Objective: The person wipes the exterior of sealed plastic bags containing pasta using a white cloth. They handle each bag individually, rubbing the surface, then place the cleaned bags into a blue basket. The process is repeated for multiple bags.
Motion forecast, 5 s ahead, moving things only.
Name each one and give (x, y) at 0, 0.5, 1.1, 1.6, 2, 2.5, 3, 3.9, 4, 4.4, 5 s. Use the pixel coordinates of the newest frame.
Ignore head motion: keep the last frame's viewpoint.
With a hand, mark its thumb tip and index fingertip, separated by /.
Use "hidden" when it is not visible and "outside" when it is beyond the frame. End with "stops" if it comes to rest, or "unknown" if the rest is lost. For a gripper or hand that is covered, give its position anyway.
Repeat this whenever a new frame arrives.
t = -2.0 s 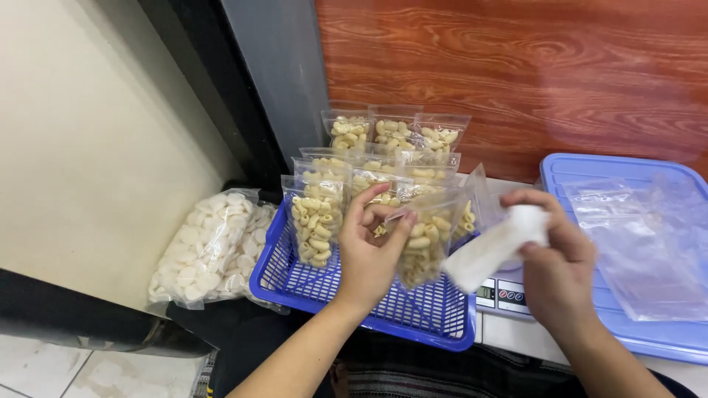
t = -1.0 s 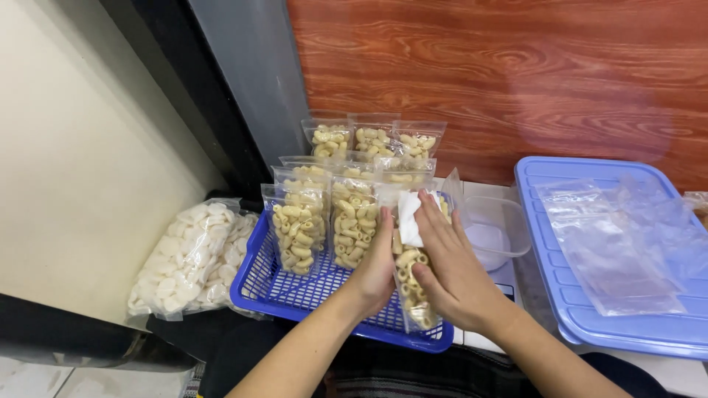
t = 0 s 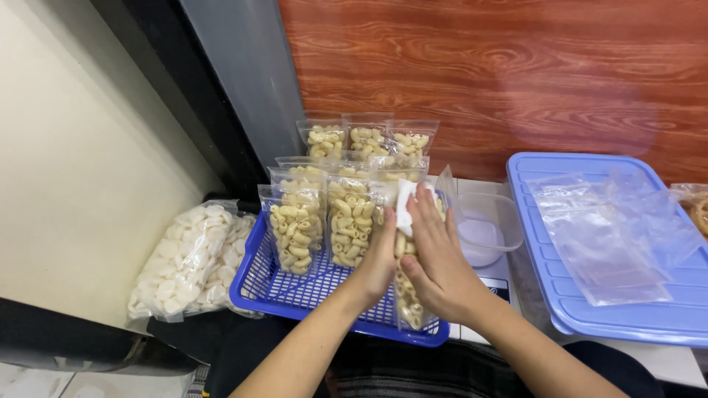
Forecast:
white cloth: (407, 205) (393, 222) (405, 210) (376, 236) (359, 255) (358, 258) (382, 226) (393, 213) (405, 203) (398, 207) (356, 244)
clear bag of pasta: (412, 259) (397, 247) (412, 259) (379, 225) (350, 205) (328, 206) (380, 241) (397, 256) (399, 250) (399, 249) (342, 198)
left hand: (405, 196)/(426, 190) (372, 196)/(416, 198) (383, 196)/(409, 198) (346, 185)/(396, 199) (303, 179)/(346, 163) (277, 180)/(285, 156) (337, 185)/(394, 182) (372, 201)/(404, 173) (381, 212)/(404, 172) (389, 212)/(394, 172) (297, 177)/(329, 150)
right hand: (402, 257)/(405, 196) (383, 287)/(383, 215) (398, 261)/(400, 202) (372, 310)/(365, 234) (356, 339)/(350, 256) (363, 333)/(351, 258) (378, 294)/(382, 217) (386, 287)/(384, 214) (402, 259)/(401, 197) (386, 271)/(394, 200) (350, 316)/(346, 241)

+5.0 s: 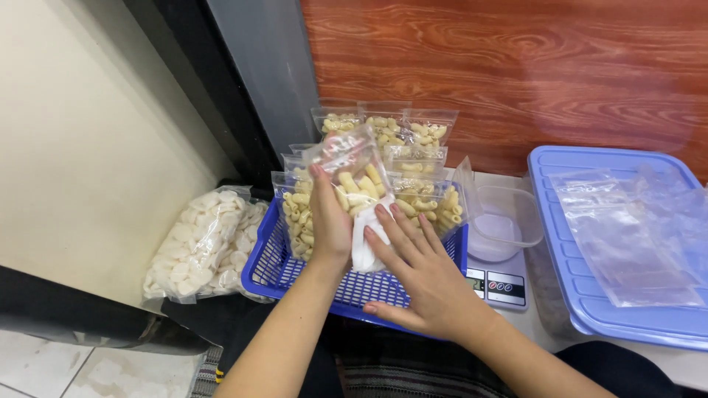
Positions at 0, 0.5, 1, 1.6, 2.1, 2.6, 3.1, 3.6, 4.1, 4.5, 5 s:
white cloth: (371, 235) (363, 249) (390, 229) (397, 211) (382, 256) (427, 226) (475, 201) (417, 208) (382, 231) (377, 234) (409, 195)
clear bag of pasta: (357, 188) (339, 190) (386, 241) (400, 248) (326, 191) (379, 219) (419, 183) (399, 201) (371, 189) (369, 183) (405, 221)
left hand: (312, 165)/(346, 139) (291, 159)/(339, 145) (356, 170)/(397, 158) (388, 172)/(419, 179) (255, 162)/(275, 134) (317, 167)/(342, 146) (424, 210)/(365, 159) (398, 188)/(413, 163) (358, 168)/(342, 142) (360, 172)/(356, 150) (394, 186)/(400, 164)
right hand: (362, 308)/(360, 232) (372, 323)/(359, 247) (391, 304)/(386, 222) (380, 289)/(388, 205) (404, 262)/(376, 252) (408, 233)/(403, 222) (457, 203)/(456, 209) (417, 270)/(418, 197) (381, 320)/(375, 226) (387, 310)/(371, 226) (406, 267)/(403, 190)

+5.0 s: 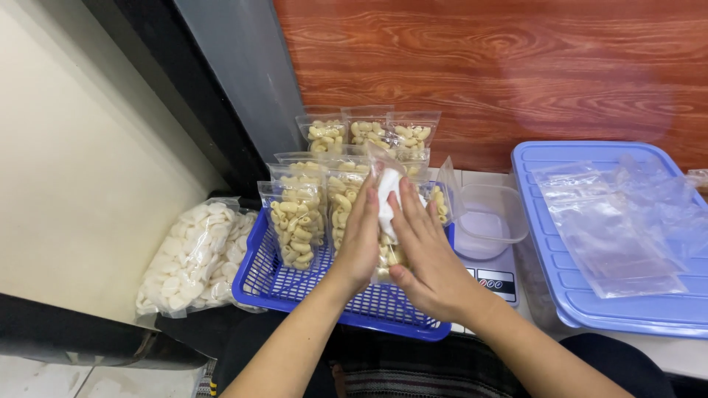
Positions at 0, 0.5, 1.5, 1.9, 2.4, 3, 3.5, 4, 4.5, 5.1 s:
white cloth: (388, 199) (398, 188) (416, 183) (426, 180) (418, 179) (363, 233) (354, 246) (397, 190) (404, 185) (394, 194)
clear bag of pasta: (387, 224) (397, 231) (411, 228) (414, 232) (409, 236) (359, 201) (331, 198) (394, 241) (402, 244) (401, 249)
left hand: (372, 191)/(381, 168) (420, 228)/(396, 175) (424, 235)/(417, 174) (433, 250)/(422, 175) (417, 243)/(401, 170) (332, 175)/(346, 156) (304, 173)/(304, 146) (381, 195)/(383, 165) (395, 201)/(399, 169) (402, 219)/(406, 181)
right hand: (387, 270)/(383, 193) (398, 260)/(396, 180) (426, 240)/(415, 171) (434, 237)/(423, 166) (422, 249)/(417, 169) (376, 319)/(353, 230) (367, 339)/(345, 240) (399, 254)/(393, 180) (423, 252)/(403, 174) (409, 270)/(389, 184)

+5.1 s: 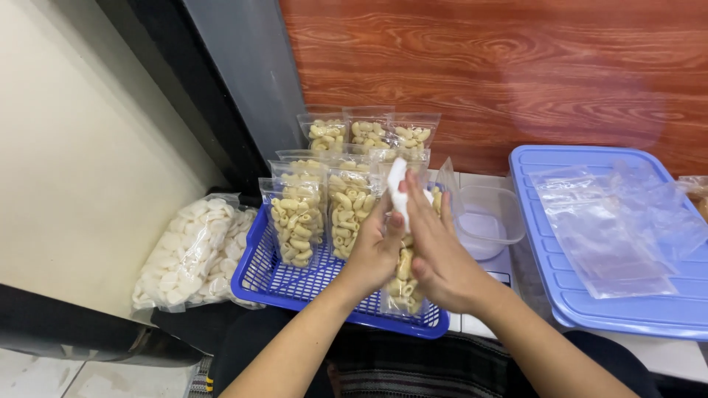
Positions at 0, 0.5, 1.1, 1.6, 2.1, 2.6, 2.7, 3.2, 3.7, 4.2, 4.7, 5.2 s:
white cloth: (399, 190) (390, 206) (401, 193) (400, 197) (368, 224) (352, 254) (355, 242) (381, 198) (376, 218) (431, 214) (555, 227) (569, 231)
clear bag of pasta: (404, 245) (394, 238) (396, 239) (399, 237) (378, 215) (333, 195) (339, 194) (393, 243) (369, 220) (322, 196) (376, 212) (428, 242)
left hand: (407, 215)/(411, 180) (381, 190)/(400, 176) (368, 185)/(389, 171) (384, 189)/(405, 168) (341, 176)/(364, 149) (296, 162)/(319, 141) (308, 162)/(335, 148) (376, 199)/(408, 179) (338, 165)/(369, 161) (258, 168)/(278, 149) (383, 196)/(374, 170) (432, 225)/(411, 194)
right hand: (413, 265)/(395, 181) (402, 282)/(385, 196) (404, 263)/(399, 184) (396, 268)/(397, 184) (367, 317)/(362, 223) (358, 347)/(345, 250) (361, 329)/(353, 236) (381, 291)/(375, 197) (361, 289)/(368, 212) (469, 222)/(442, 197) (577, 215)/(562, 205) (501, 213)/(471, 221)

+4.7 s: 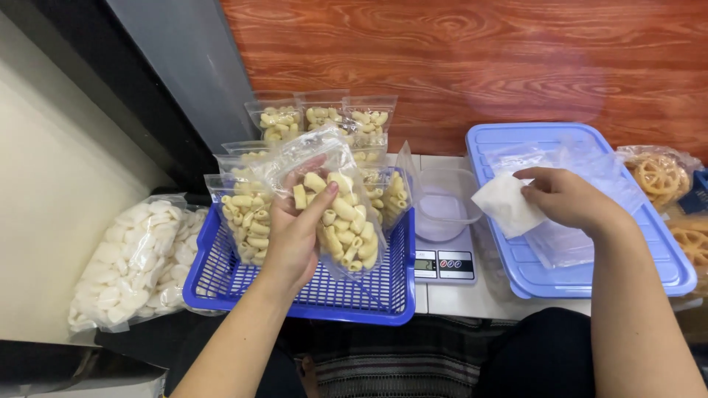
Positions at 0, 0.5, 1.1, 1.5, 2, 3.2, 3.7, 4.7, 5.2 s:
clear bag of pasta: (330, 206) (386, 232) (394, 208) (383, 226) (385, 239) (370, 238) (367, 231) (368, 230) (365, 236)
clear bag of pasta: (370, 119) (370, 119) (370, 119) (370, 119) (370, 119) (370, 119) (370, 119) (376, 120) (387, 66)
left hand: (335, 188)/(324, 161) (388, 214)/(365, 183) (418, 229)/(399, 227) (388, 221)/(384, 205) (392, 229)/(385, 216) (369, 274)/(357, 274) (364, 279)/(347, 275) (376, 286)/(359, 278) (359, 232)/(354, 252)
right hand: (527, 190)/(513, 181) (455, 196)/(428, 205) (430, 213)/(423, 255) (383, 237)/(396, 260) (398, 224)/(394, 248) (401, 216)/(392, 204) (416, 186)/(413, 178) (385, 96)/(389, 102) (441, 13)/(446, 17)

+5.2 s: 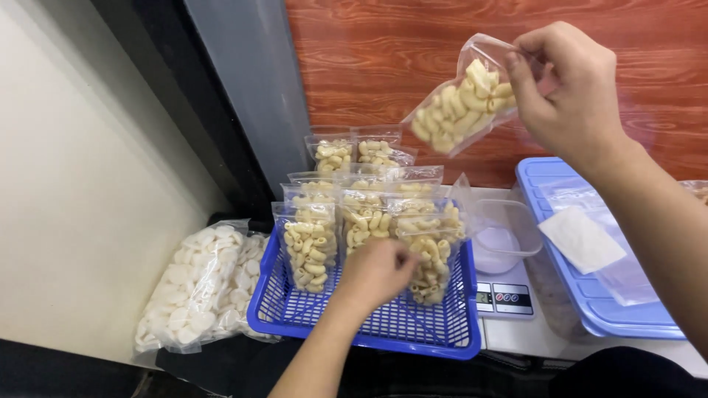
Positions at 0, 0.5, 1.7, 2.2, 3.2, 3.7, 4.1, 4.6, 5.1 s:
white cloth: (581, 239) (581, 239) (428, 244) (413, 234) (422, 217) (417, 226) (403, 243) (411, 225) (407, 235)
clear bag of pasta: (465, 102) (445, 266) (443, 284) (430, 276) (426, 253) (419, 244) (410, 242) (414, 245) (411, 263)
left hand: (422, 257)/(416, 277) (465, 293)/(458, 255) (487, 286)/(450, 222) (472, 279)/(440, 230) (461, 256)/(430, 208) (382, 211)/(410, 201) (374, 197)/(385, 181) (383, 194)/(397, 178) (386, 200)/(412, 202)
right hand: (516, 55)/(521, 59) (485, 197)/(467, 194) (430, 269)/(430, 248) (434, 251)/(420, 236) (438, 234)/(429, 223) (432, 247)/(420, 237) (421, 266)/(407, 258) (425, 251)/(413, 236) (421, 265)/(407, 249)

